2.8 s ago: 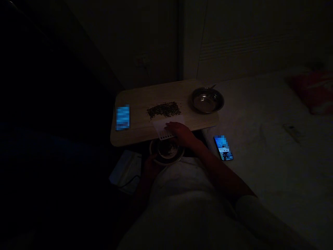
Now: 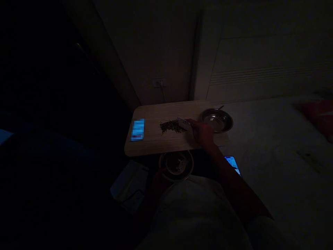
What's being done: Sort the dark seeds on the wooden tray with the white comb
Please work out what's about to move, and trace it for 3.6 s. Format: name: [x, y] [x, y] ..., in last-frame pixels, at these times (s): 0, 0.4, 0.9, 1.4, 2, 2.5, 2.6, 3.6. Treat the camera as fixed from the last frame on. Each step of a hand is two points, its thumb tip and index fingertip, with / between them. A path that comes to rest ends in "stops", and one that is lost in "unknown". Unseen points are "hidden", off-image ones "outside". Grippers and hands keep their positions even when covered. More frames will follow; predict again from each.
white comb: [187, 127] [188, 128] [188, 127] [188, 129] [188, 132] [188, 134] [187, 134] [180, 136]
right hand: [194, 128]/[189, 119] [194, 127]/[189, 119] [195, 128]/[189, 121] [196, 131]/[190, 123] [196, 133]/[189, 126] [196, 135]/[190, 127] [196, 135]/[189, 128] [188, 137]/[181, 131]

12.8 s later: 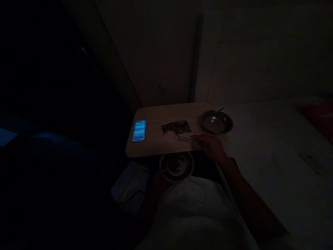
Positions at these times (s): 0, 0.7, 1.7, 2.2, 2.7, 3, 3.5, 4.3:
white comb: [190, 140] [187, 144] [191, 146] [190, 146] [187, 141] [184, 139] [186, 148] [194, 141]
right hand: [198, 142]/[191, 137] [196, 146]/[187, 142] [200, 148]/[193, 144] [201, 148]/[194, 142] [197, 142]/[191, 137] [194, 141]/[186, 135] [197, 146]/[189, 143] [200, 138]/[198, 131]

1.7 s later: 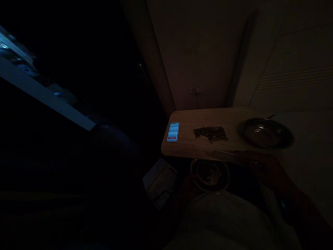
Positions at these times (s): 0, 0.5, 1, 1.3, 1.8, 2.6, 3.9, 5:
white comb: [230, 155] [229, 155] [225, 148] [222, 146] [224, 156] [233, 150] [224, 141] [220, 143]
right hand: [244, 160]/[234, 153] [245, 160]/[235, 152] [239, 152]/[231, 145] [234, 150]/[225, 142] [239, 157]/[229, 151] [241, 148]/[238, 140] [234, 142]/[227, 136] [230, 145]/[221, 138]

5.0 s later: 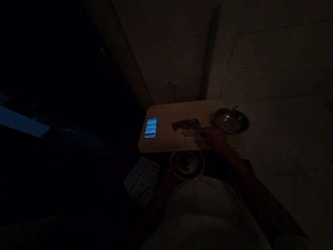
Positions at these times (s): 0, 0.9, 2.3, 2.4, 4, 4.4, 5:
white comb: [194, 134] [192, 136] [193, 135] [193, 135] [199, 137] [205, 133] [202, 134]
right hand: [202, 135]/[195, 130] [203, 137]/[196, 132] [203, 136]/[196, 132] [203, 136]/[196, 132] [208, 138]/[203, 131] [212, 134]/[208, 127] [209, 135]/[205, 129]

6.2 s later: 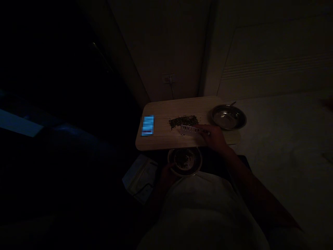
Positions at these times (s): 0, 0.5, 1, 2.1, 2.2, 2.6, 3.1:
white comb: [191, 131] [190, 131] [190, 131] [190, 133] [190, 134] [193, 147] [196, 133]
right hand: [200, 132]/[194, 127] [200, 132]/[194, 127] [200, 133]/[194, 128] [200, 134]/[194, 130] [200, 135]/[194, 131] [202, 144]/[196, 141] [206, 135]/[199, 130]

